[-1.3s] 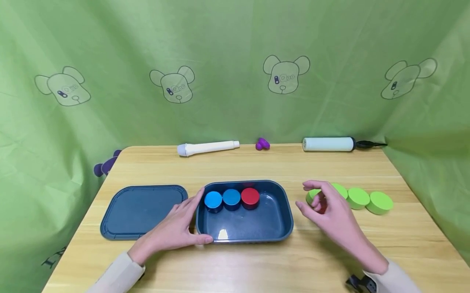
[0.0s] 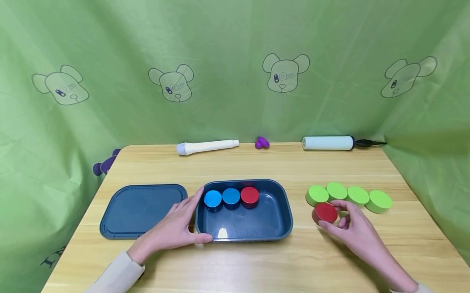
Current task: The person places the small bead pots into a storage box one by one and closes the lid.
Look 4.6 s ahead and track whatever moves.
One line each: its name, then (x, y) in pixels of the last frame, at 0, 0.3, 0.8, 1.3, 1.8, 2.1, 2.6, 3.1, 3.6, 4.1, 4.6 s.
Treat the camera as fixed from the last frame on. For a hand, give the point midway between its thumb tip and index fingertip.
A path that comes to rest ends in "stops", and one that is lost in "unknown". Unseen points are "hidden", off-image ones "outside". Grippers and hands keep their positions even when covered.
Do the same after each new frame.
small round red pot: (325, 214) (325, 215) (325, 216) (324, 215) (316, 207) (306, 201) (291, 199) (278, 199) (272, 197) stops
right hand: (334, 212) (333, 212) (334, 215) (332, 211) (324, 204) (315, 199) (299, 195) (286, 196) (281, 195) stops

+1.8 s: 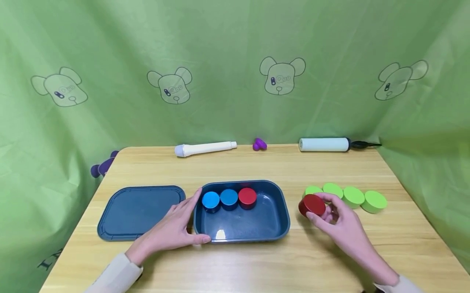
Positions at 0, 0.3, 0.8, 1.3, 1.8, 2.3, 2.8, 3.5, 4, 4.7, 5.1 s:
small round red pot: (312, 207) (302, 201) (287, 198) (275, 199) (269, 197) stops
right hand: (320, 204) (311, 199) (295, 196) (283, 196) (278, 195) (276, 195) (277, 197) (276, 194) (285, 192) (304, 190) (323, 189)

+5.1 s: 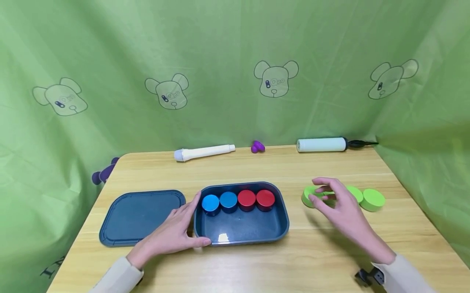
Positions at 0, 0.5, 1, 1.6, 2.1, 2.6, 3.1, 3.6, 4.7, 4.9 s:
small round green pot: (373, 199) (373, 199) (373, 199) (373, 199) (375, 200) (383, 192) (370, 188) (340, 189) (275, 198) (269, 201)
right hand: (320, 188) (349, 187) (372, 186) (381, 189) (380, 197) (389, 191) (377, 186) (347, 187) (283, 197) (277, 199)

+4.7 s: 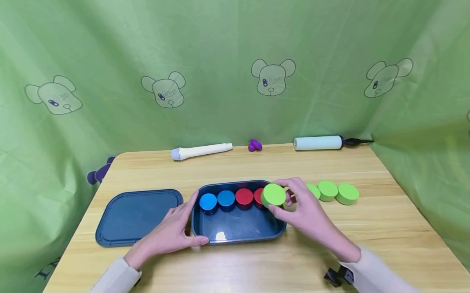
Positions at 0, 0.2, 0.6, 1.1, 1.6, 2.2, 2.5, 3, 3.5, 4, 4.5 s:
small round green pot: (273, 196) (267, 199) (251, 204) (234, 210) (221, 218) (211, 220) (210, 221) stops
right hand: (281, 195) (274, 198) (259, 205) (243, 211) (232, 217) (224, 220) (224, 221) (224, 220) (226, 219) (234, 212) (250, 203)

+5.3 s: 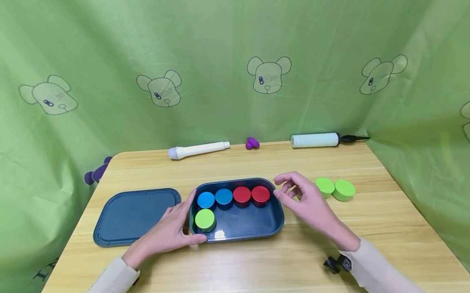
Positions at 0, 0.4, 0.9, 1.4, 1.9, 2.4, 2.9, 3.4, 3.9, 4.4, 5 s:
small round green pot: (344, 190) (344, 190) (344, 190) (344, 190) (344, 190) (342, 190) (347, 190) (350, 181) (320, 183) (301, 184) (274, 193)
right hand: (286, 186) (306, 180) (325, 176) (343, 172) (356, 178) (351, 187) (356, 187) (357, 180) (330, 181) (310, 183) (283, 193)

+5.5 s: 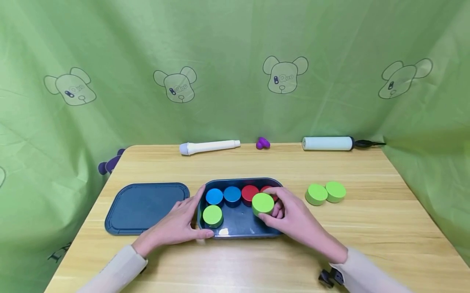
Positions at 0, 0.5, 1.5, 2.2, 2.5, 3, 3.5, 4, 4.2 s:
small round green pot: (263, 204) (243, 212) (232, 214) stops
right hand: (271, 204) (254, 211) (247, 215) (250, 210) (259, 205) (301, 193) (341, 183) (347, 186) (345, 188)

